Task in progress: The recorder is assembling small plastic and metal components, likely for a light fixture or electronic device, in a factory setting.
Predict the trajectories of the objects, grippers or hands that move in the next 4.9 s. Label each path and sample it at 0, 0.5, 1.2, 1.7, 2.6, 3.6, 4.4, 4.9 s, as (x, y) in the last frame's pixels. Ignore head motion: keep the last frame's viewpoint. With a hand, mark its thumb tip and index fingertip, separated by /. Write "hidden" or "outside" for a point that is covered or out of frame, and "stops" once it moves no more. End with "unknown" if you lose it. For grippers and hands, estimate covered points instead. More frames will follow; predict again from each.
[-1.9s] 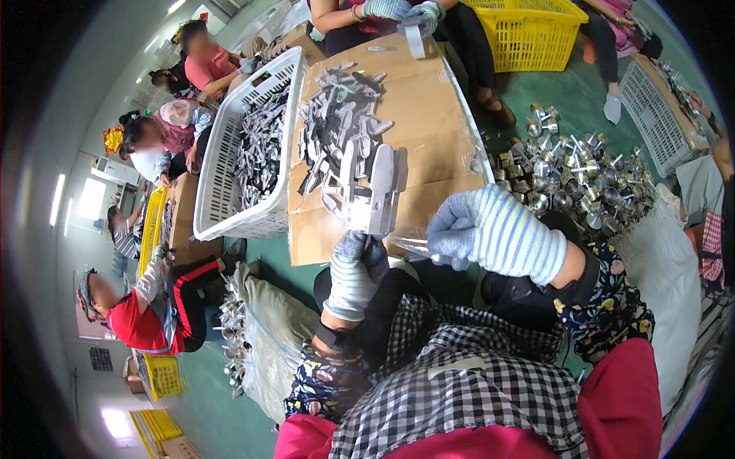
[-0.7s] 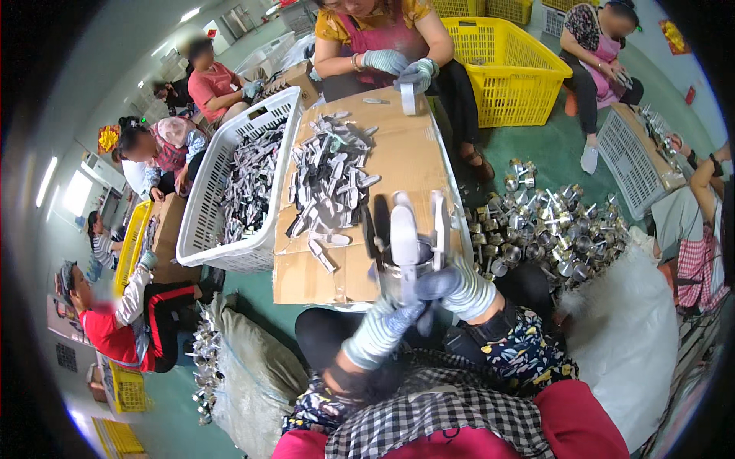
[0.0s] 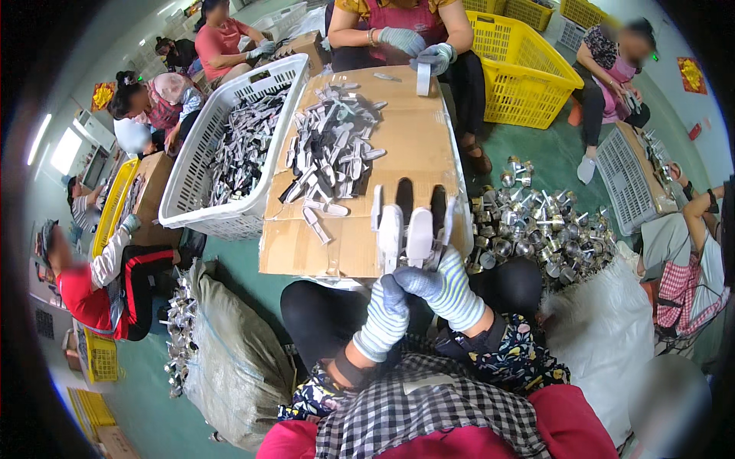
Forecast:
metal cup ringed with plastic clips: (412, 238) (419, 226) (420, 244) (416, 246) (446, 245) (443, 220) (409, 245) (418, 250)
left hand: (389, 279)/(398, 252) (423, 277)/(361, 215) (449, 280)/(375, 230) (442, 276)/(364, 230) (446, 283)/(383, 218) (442, 253)/(395, 195) (396, 250)/(365, 216) (384, 269)/(377, 220)
right hand: (398, 279)/(401, 234) (413, 266)/(451, 200) (416, 274)/(452, 194) (423, 269)/(445, 197) (415, 280)/(474, 224) (459, 248)/(474, 196) (407, 283)/(424, 203) (396, 299)/(398, 223)

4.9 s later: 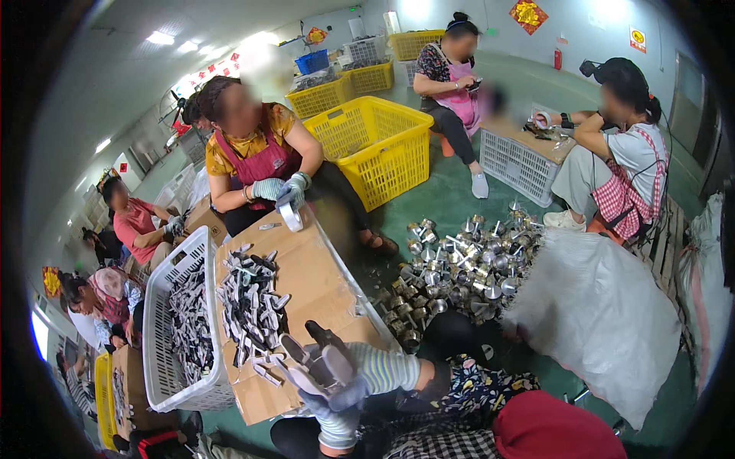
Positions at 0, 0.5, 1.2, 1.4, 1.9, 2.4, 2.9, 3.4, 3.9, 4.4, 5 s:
metal cup ringed with plastic clips: (325, 365) (330, 359) (372, 340) (377, 330) (387, 324) (370, 329) (370, 334) (365, 358) (419, 261) (372, 151) (381, 165)
left hand: (308, 388)/(291, 357) (296, 386)/(314, 353) (331, 368)/(386, 372) (340, 362)/(379, 354) (327, 366)/(376, 343) (330, 374)/(345, 334) (339, 371)/(364, 355) (327, 374)/(378, 365) (331, 358)/(334, 357) (325, 368)/(327, 365) (324, 371)/(328, 374)
right hand: (322, 405)/(299, 354) (327, 398)/(320, 337) (379, 365)/(356, 320) (364, 356)/(357, 325) (366, 355)/(361, 326) (358, 363)/(347, 324) (355, 367)/(353, 322) (359, 366)/(346, 328) (405, 245)/(401, 261) (367, 135)/(361, 141) (362, 163)/(366, 151)

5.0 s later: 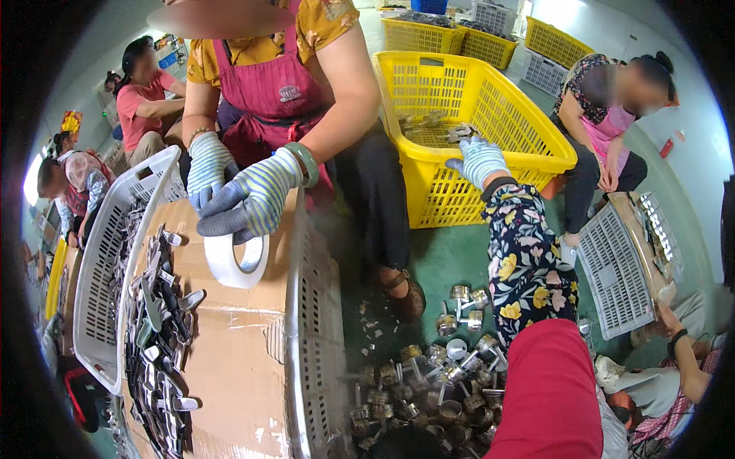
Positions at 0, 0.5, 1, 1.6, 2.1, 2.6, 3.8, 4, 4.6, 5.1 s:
yellow plastic crate: (465, 140) (476, 161) (478, 188) (490, 232) stops
white plastic clip: outside outside outside outside outside outside (190, 446) outside outside hidden
left hand: outside outside outside (151, 456)/outside (206, 401)/(227, 411) outside outside outside outside outside
right hand: (451, 163)/(467, 146) (486, 225)/(499, 200) (494, 263)/(507, 241) unknown

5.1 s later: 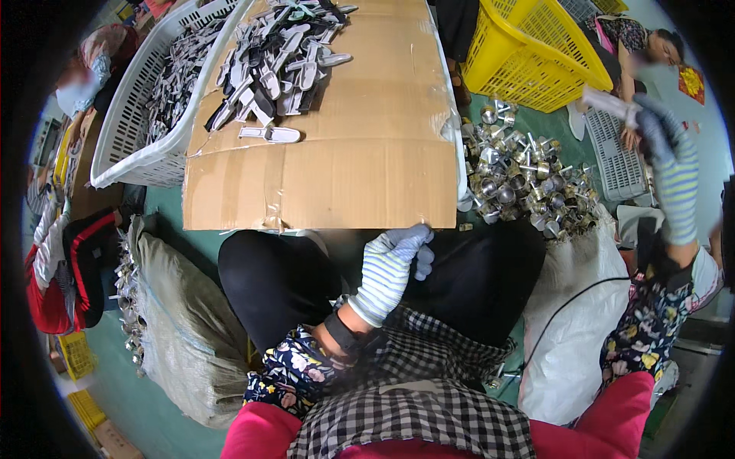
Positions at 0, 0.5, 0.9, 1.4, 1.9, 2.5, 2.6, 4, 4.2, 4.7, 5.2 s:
white plastic clip: (612, 107) (442, 175) (438, 184) (438, 185) (443, 189) (447, 185) (445, 186) (449, 180) (437, 188) hidden hidden
white plastic clip: (271, 134) (271, 134) (271, 134) (271, 134) (271, 134) (271, 134) (271, 134) (271, 134) (271, 134) (277, 129) (307, 179)
left hand: (421, 231)/(430, 239) (424, 228)/(431, 235) (423, 228)/(431, 234) (424, 228)/(432, 235) (424, 229)/(431, 234) (425, 228)/(433, 235) (424, 229)/(433, 238) (429, 226)/(438, 236) (419, 235)/(422, 239) (427, 234)/(432, 224) (427, 231)/(431, 228)
right hand: (635, 118)/(625, 103) (467, 174)/(456, 173) (459, 178)/(451, 178) (457, 179)/(455, 177) (468, 180)/(466, 175) (464, 180)/(462, 180) (462, 180)/(460, 180) (467, 179)/(465, 177) (449, 187)/(455, 176) (307, 168)/(299, 132) (336, 176)/(345, 171)

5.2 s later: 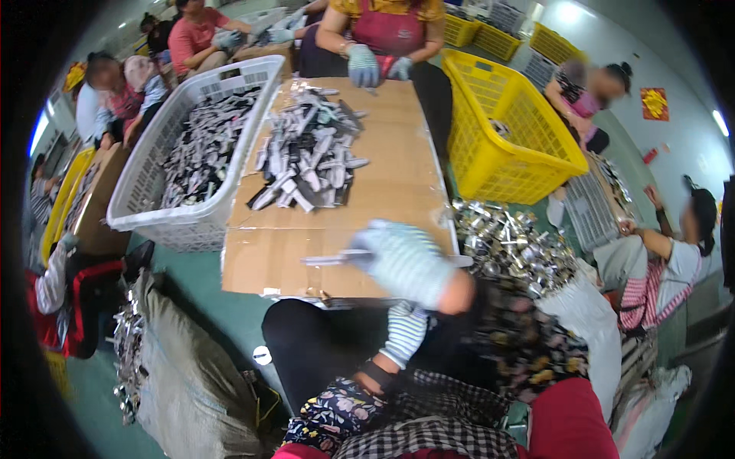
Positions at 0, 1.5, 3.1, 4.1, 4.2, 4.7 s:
white plastic clip: (335, 259) (433, 240) (443, 243) (437, 243) (437, 249) (435, 256)
right hand: (359, 257)/(364, 254) (444, 239)/(443, 236) (450, 235)/(456, 217) (449, 243)/(447, 240) (450, 250)/(448, 247) (445, 256)/(447, 253)

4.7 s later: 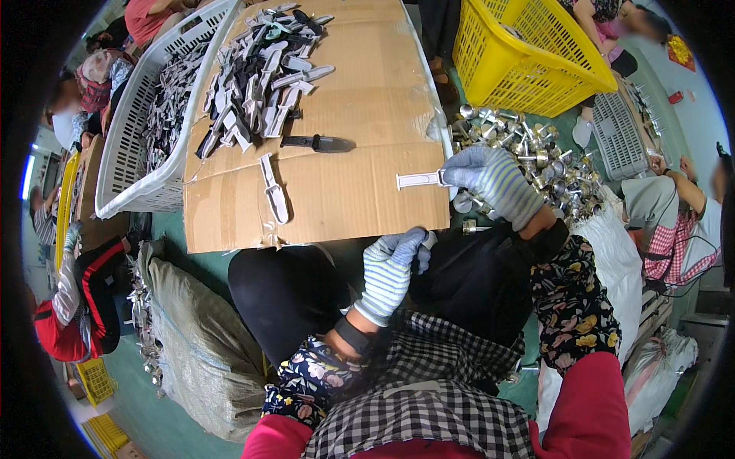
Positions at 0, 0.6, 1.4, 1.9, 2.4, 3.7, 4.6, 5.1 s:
black plastic clip: (318, 143) (318, 143) (449, 145) (424, 155) (425, 155) (433, 154) stops
white plastic clip: (274, 188) (274, 188) (274, 188) (274, 188) (274, 188) (262, 190) (435, 105) (424, 117)
right hand: (444, 178)/(447, 174) (411, 143)/(417, 116) (465, 149)/(464, 141) (439, 152)/(439, 149) (439, 153)/(440, 148) (282, 196)/(284, 180) (461, 107)/(457, 103) (448, 117)/(447, 113)

